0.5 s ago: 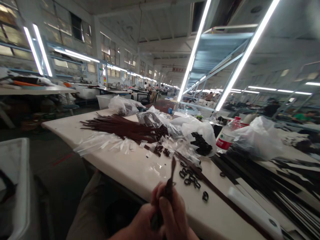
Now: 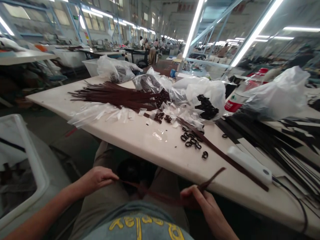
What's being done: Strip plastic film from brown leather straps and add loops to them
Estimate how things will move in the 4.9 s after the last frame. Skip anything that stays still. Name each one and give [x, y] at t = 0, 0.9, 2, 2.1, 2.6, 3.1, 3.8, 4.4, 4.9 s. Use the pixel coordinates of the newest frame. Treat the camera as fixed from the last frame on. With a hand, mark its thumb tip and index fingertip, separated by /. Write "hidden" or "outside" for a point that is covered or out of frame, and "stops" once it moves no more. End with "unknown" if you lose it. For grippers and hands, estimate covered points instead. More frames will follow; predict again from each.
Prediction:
brown leather strap: [162, 197] [152, 180] [153, 178] [154, 178] [154, 173] [138, 152] [141, 159] [138, 174] [134, 170]
clear plastic sleeve: hidden hidden [149, 115] [148, 114] [128, 113] [131, 152] [135, 161] [118, 149] [123, 153]
left hand: [113, 181]/[118, 181] [164, 154]/[165, 136] [150, 120]/[150, 121] [149, 115]/[148, 116] [122, 115]/[118, 115] [132, 170]/[130, 169] [138, 172]/[139, 176] [122, 147]/[125, 151] [130, 159]/[134, 161]
right hand: [192, 188]/[188, 200] [154, 184]/[147, 189] [153, 178]/[149, 185] [153, 178]/[149, 185] [154, 177]/[149, 184] [131, 157]/[133, 161] [137, 161]/[138, 166] [137, 181]/[140, 195] [131, 175]/[135, 193]

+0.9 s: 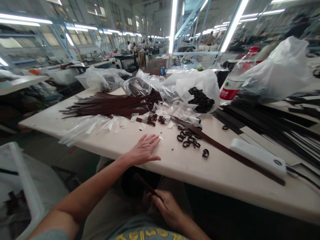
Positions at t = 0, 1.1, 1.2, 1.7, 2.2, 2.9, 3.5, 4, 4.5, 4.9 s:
brown leather strap: [151, 191] [155, 187] [156, 187] [153, 182] [129, 164] [134, 171] [132, 189] [127, 184] [117, 179] [118, 180]
clear plastic sleeve: hidden [140, 120] [139, 119] [110, 124] [121, 166] [128, 174] [107, 164] [113, 168] [96, 157] [101, 164]
left hand: [160, 159]/[160, 140] [143, 125]/[142, 126] [141, 120]/[140, 122] [103, 128]/[101, 128] [124, 186]/[121, 185] [131, 187]/[134, 190] [111, 162]/[115, 165] [120, 174]/[126, 174] [118, 182]/[123, 180] [118, 180]/[125, 175]
right hand: [152, 196]/[148, 202] [154, 187]/[151, 196] [154, 188]/[151, 195] [152, 187]/[149, 195] [120, 172]/[124, 175] [129, 174]/[132, 179] [133, 196]/[138, 212] [125, 192]/[132, 211] unknown

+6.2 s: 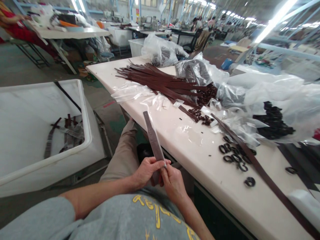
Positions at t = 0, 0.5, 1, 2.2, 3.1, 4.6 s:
brown leather strap: [158, 153] [160, 159] [159, 159] [163, 166] [170, 172] [172, 177]
clear plastic sleeve: [153, 137] [158, 146] [157, 151] [161, 164] [171, 174] hidden
left hand: [164, 159]/[167, 159] [161, 153]/[163, 152] [154, 140]/[157, 139] [156, 142]/[158, 147] [159, 156]/[158, 148] [168, 176]/[169, 178]
right hand: [161, 166]/[159, 176] [161, 167]/[159, 176] [162, 171]/[160, 180] [166, 177]/[167, 191] [179, 182]/[178, 190] [173, 180]/[173, 183]

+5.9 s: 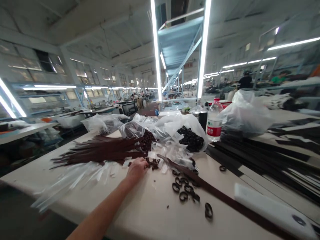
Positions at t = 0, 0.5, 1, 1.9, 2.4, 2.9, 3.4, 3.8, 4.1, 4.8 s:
small brown leather loop: [148, 166] [129, 198] [98, 238] outside outside outside outside outside outside hidden
left hand: [147, 169]/[148, 169] [127, 202]/[130, 201] outside outside outside outside outside outside outside outside

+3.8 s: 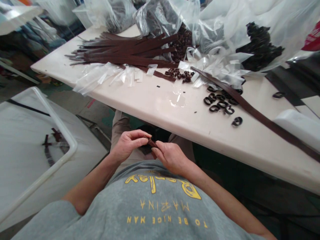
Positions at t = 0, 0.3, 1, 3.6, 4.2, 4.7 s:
brown leather strap: [154, 145] [155, 145] [147, 144] hidden hidden hidden
brown leather strap: [258, 115] [258, 115] [258, 115] [266, 110] [190, 129] [175, 149]
left hand: [149, 141]/[151, 139] [149, 141]/[150, 139] [151, 150]/[152, 147] unknown
right hand: [152, 149]/[154, 152] [153, 151]/[156, 151] [152, 158]/[150, 156] [229, 90]/[232, 90] [206, 139]/[208, 144] [184, 157]/[175, 153]

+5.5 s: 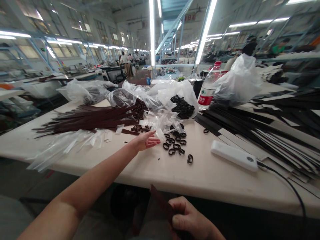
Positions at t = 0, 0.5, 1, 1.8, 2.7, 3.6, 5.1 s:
brown leather strap: [166, 207] [161, 208] [152, 205] [105, 221] [107, 220] [96, 221] [96, 213]
clear plastic sleeve: hidden [163, 131] [127, 112] [57, 227] [69, 225] [82, 217] [90, 210]
left hand: [155, 131]/[155, 136] [166, 133]/[164, 134] [118, 112]/[121, 112] [63, 220]/[63, 220] [82, 218]/[81, 221] [81, 218]/[87, 216] [73, 202]/[82, 196]
right hand: [174, 224]/[170, 223] [171, 228]/[171, 226] [160, 223]/[157, 214] [111, 226]/[120, 233] [107, 225]/[115, 230] [99, 226]/[105, 233] [113, 217]/[120, 228]

